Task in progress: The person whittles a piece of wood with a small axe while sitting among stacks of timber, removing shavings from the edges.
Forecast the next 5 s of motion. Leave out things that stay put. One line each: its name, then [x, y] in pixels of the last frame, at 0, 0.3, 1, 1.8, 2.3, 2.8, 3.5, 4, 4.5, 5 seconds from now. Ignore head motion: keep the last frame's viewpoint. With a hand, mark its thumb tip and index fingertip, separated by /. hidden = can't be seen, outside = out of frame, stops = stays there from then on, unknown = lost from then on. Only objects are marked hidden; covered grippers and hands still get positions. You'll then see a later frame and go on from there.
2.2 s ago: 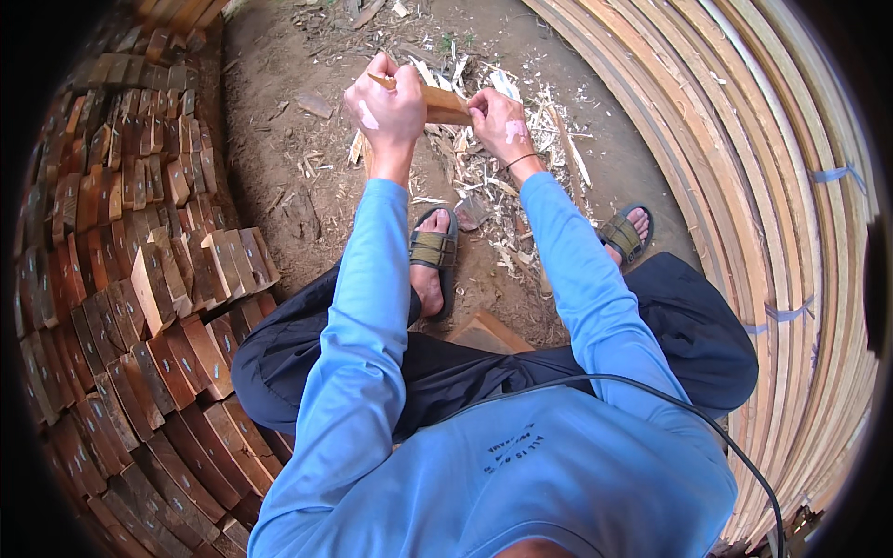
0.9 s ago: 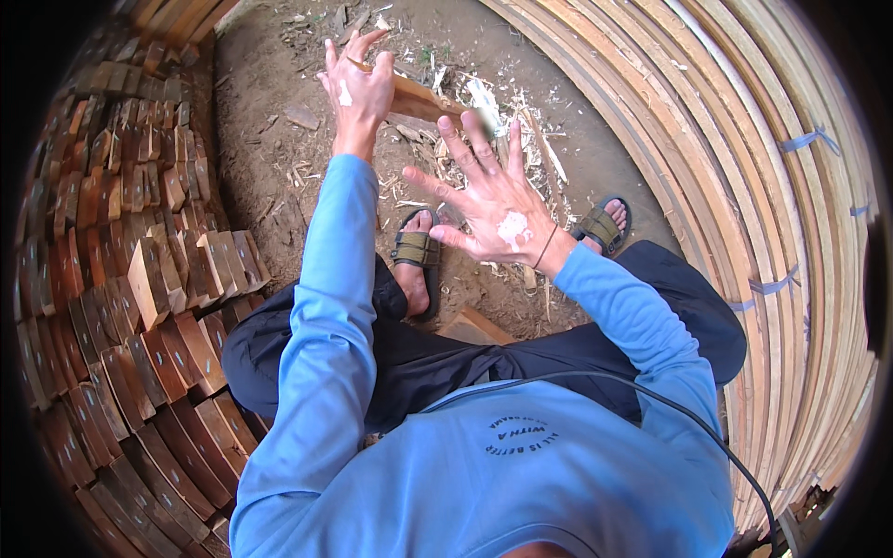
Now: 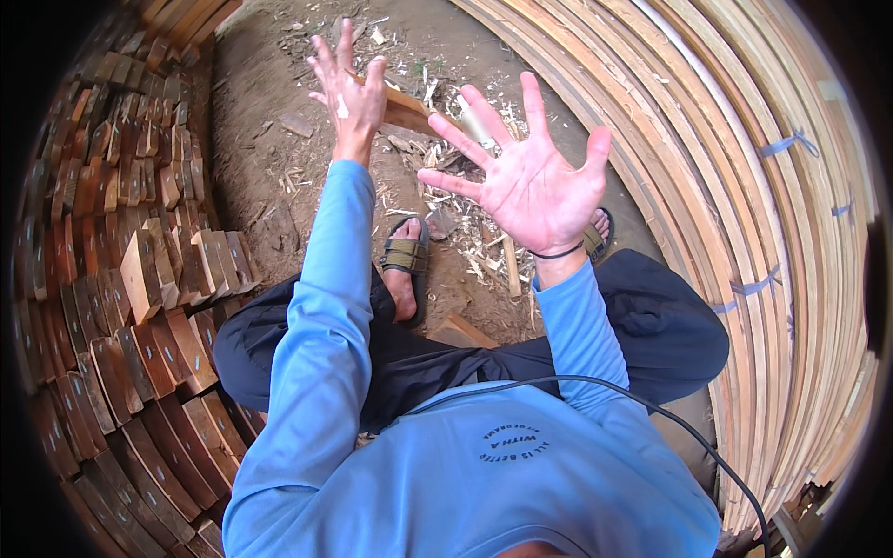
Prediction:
tapered brown wood piece: [402, 110] [406, 118] [396, 130] [388, 124] [403, 121] hidden hidden [408, 125] [401, 128] [403, 120]
long wooden-handled chopping blade: [500, 198] [500, 198] [500, 198] [492, 183] [499, 177] [497, 169] [547, 157] [483, 191] [489, 186] [475, 201]
left hand: [384, 60]/[347, 23] [363, 66]/[317, 39] [334, 102]/[347, 96] [346, 93]/[361, 89] [370, 80]/[357, 58] [431, 71]/[403, 11] [437, 71]/[407, 15] [373, 91]/[376, 99] [362, 94]/[367, 106] [377, 82]/[342, 99]
right hand: [620, 129]/[531, 71] [649, 155]/[584, 95] [637, 173]/[598, 142] [511, 258]/[522, 254] [511, 253]/[530, 245] [524, 231]/[527, 240] [544, 240]/[540, 238] [515, 270]/[514, 266] [515, 261]/[519, 267] [502, 271]/[510, 275]

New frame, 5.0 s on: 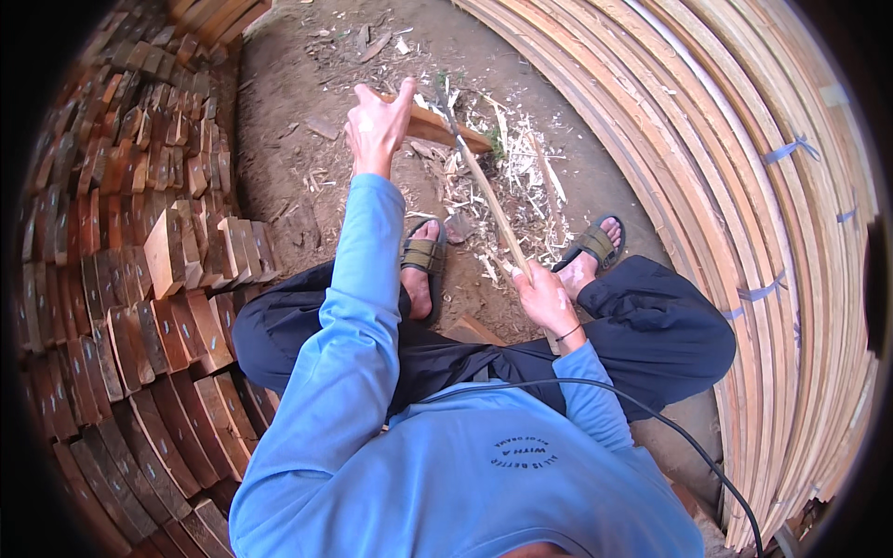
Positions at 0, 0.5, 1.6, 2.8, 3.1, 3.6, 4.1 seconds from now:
tapered brown wood piece: [427, 124] [451, 107] [428, 119] [428, 118] [421, 125] [424, 123] [431, 119]
long wooden-handled chopping blade: [493, 202] [503, 198] [490, 217] [525, 173] [546, 176] [516, 182] [490, 212]
left hand: [404, 87]/[371, 102] [451, 84]/[416, 90] [404, 95]/[374, 107] [403, 99]/[375, 110] [390, 104]/[364, 117] [398, 103]/[370, 114] [412, 95]/[382, 109]
right hand: [517, 272]/[524, 277] [514, 267]/[522, 269] [506, 277]/[514, 281] [526, 261]/[525, 274] [539, 254]/[538, 276] [520, 264]/[525, 274] [507, 277]/[508, 296]

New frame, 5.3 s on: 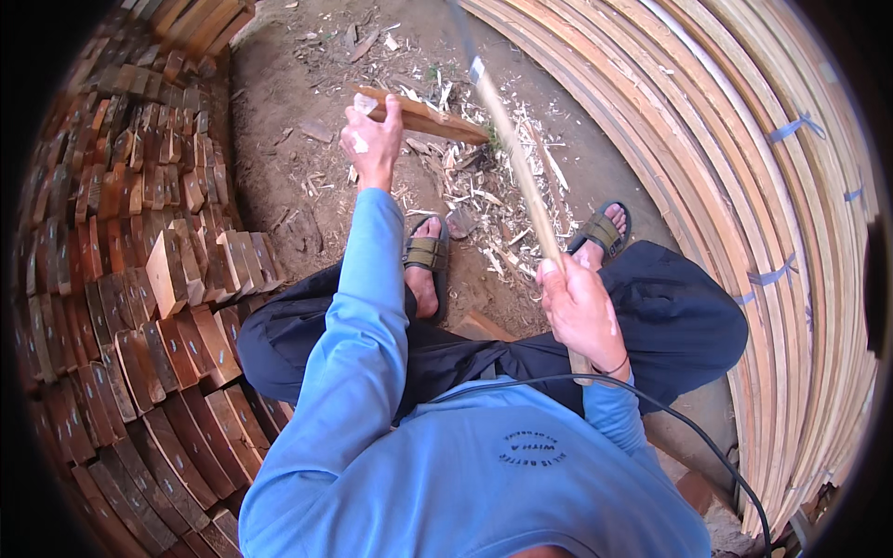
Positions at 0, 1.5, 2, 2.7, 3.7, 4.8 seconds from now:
long wooden-handled chopping blade: [523, 173] [500, 173] [481, 213] [492, 208] [514, 167] [491, 163]
left hand: [392, 99]/[367, 113] [385, 105]/[360, 121] [388, 100]/[364, 116] [402, 98]/[377, 111] [379, 111]/[355, 125] [381, 109]/[358, 124]
right hand: [544, 266]/[542, 273] [516, 263]/[522, 277] [498, 273]/[509, 279] [514, 265]/[510, 288] [519, 259]/[523, 270] [498, 268]/[505, 275]

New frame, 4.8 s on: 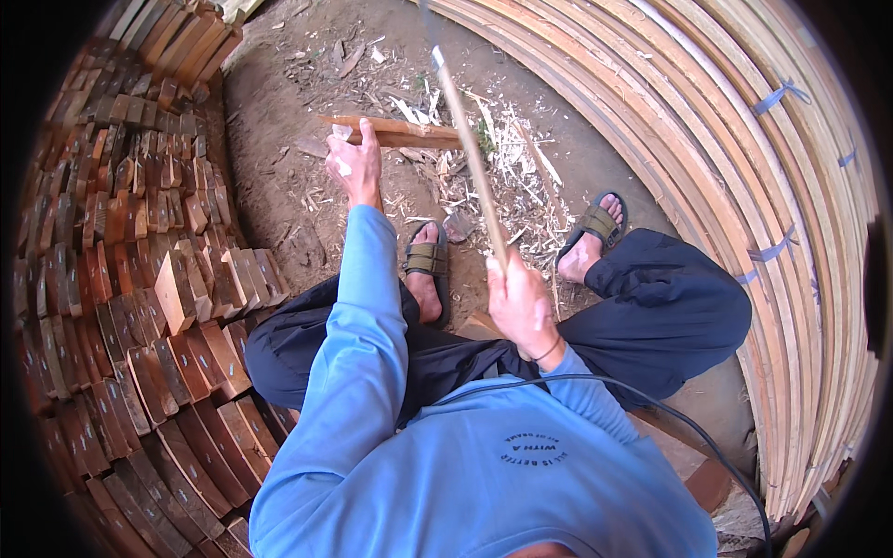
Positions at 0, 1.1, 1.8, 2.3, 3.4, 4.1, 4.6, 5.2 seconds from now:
long wooden-handled chopping blade: [474, 163] [464, 190] [456, 190] [471, 212] [468, 161] [463, 214] [477, 172] [472, 206]
right hand: [491, 265]/[499, 272] [480, 280]/[491, 286] [481, 280]/[493, 278] [499, 280]/[506, 288] [487, 252]/[499, 260] [487, 269]/[497, 271] [491, 252]/[501, 258] [494, 257]/[494, 278]

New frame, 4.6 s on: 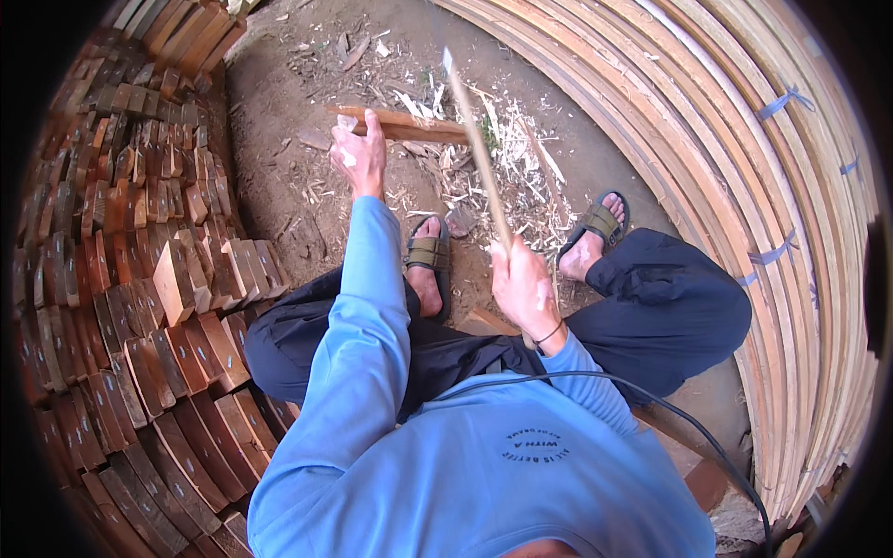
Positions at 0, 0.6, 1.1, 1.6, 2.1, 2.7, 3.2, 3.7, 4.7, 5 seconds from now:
long wooden-handled chopping blade: [484, 166] [478, 200] [485, 175] [479, 184] [475, 209] [495, 169] [498, 148] [472, 193] [474, 209] [479, 200]
left hand: [369, 113]/[348, 130] [386, 101]/[362, 115] [383, 103]/[358, 119] [375, 109]/[353, 125] [377, 110]/[355, 126] [380, 103]/[357, 120] [370, 114]/[351, 131] [378, 108]/[355, 122] [377, 108]/[355, 124] [390, 101]/[365, 114]
right hand: [495, 246]/[505, 252] [499, 252]/[498, 273] [502, 253]/[507, 264] [497, 253]/[504, 259] [496, 268]/[507, 275] [516, 260]/[521, 274] [505, 251]/[511, 261] [494, 261]/[503, 267] [492, 263]/[503, 276] [500, 261]/[507, 281]

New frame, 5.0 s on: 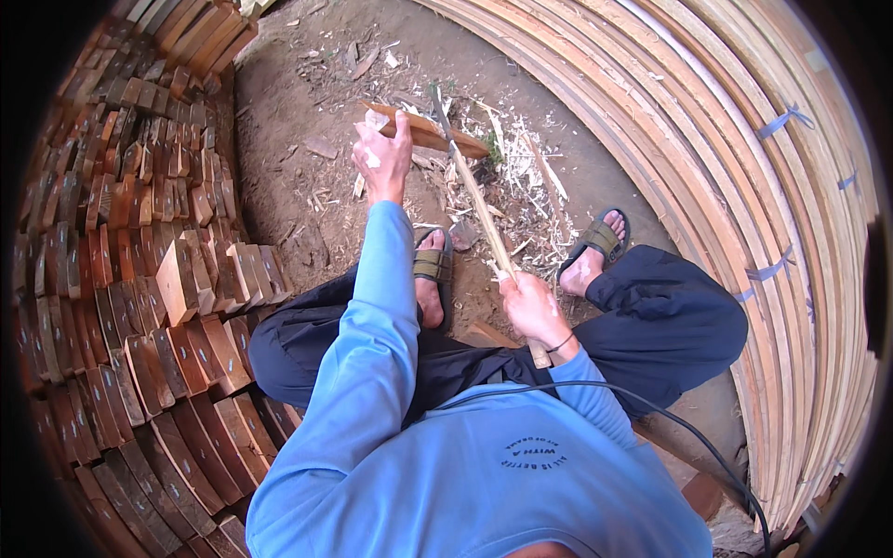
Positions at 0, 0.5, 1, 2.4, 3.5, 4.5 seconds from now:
tapered brown wood piece: [426, 133] [420, 134] [413, 141] [414, 140] [421, 131] [408, 140]
long wooden-handled chopping blade: [484, 215] [478, 219] [474, 220] [501, 166] [484, 205] [490, 195]
left hand: [399, 115]/[374, 127] [388, 118]/[366, 132] [378, 128]/[359, 143] [379, 125]/[358, 142] [388, 115]/[365, 131] [373, 127]/[352, 144]

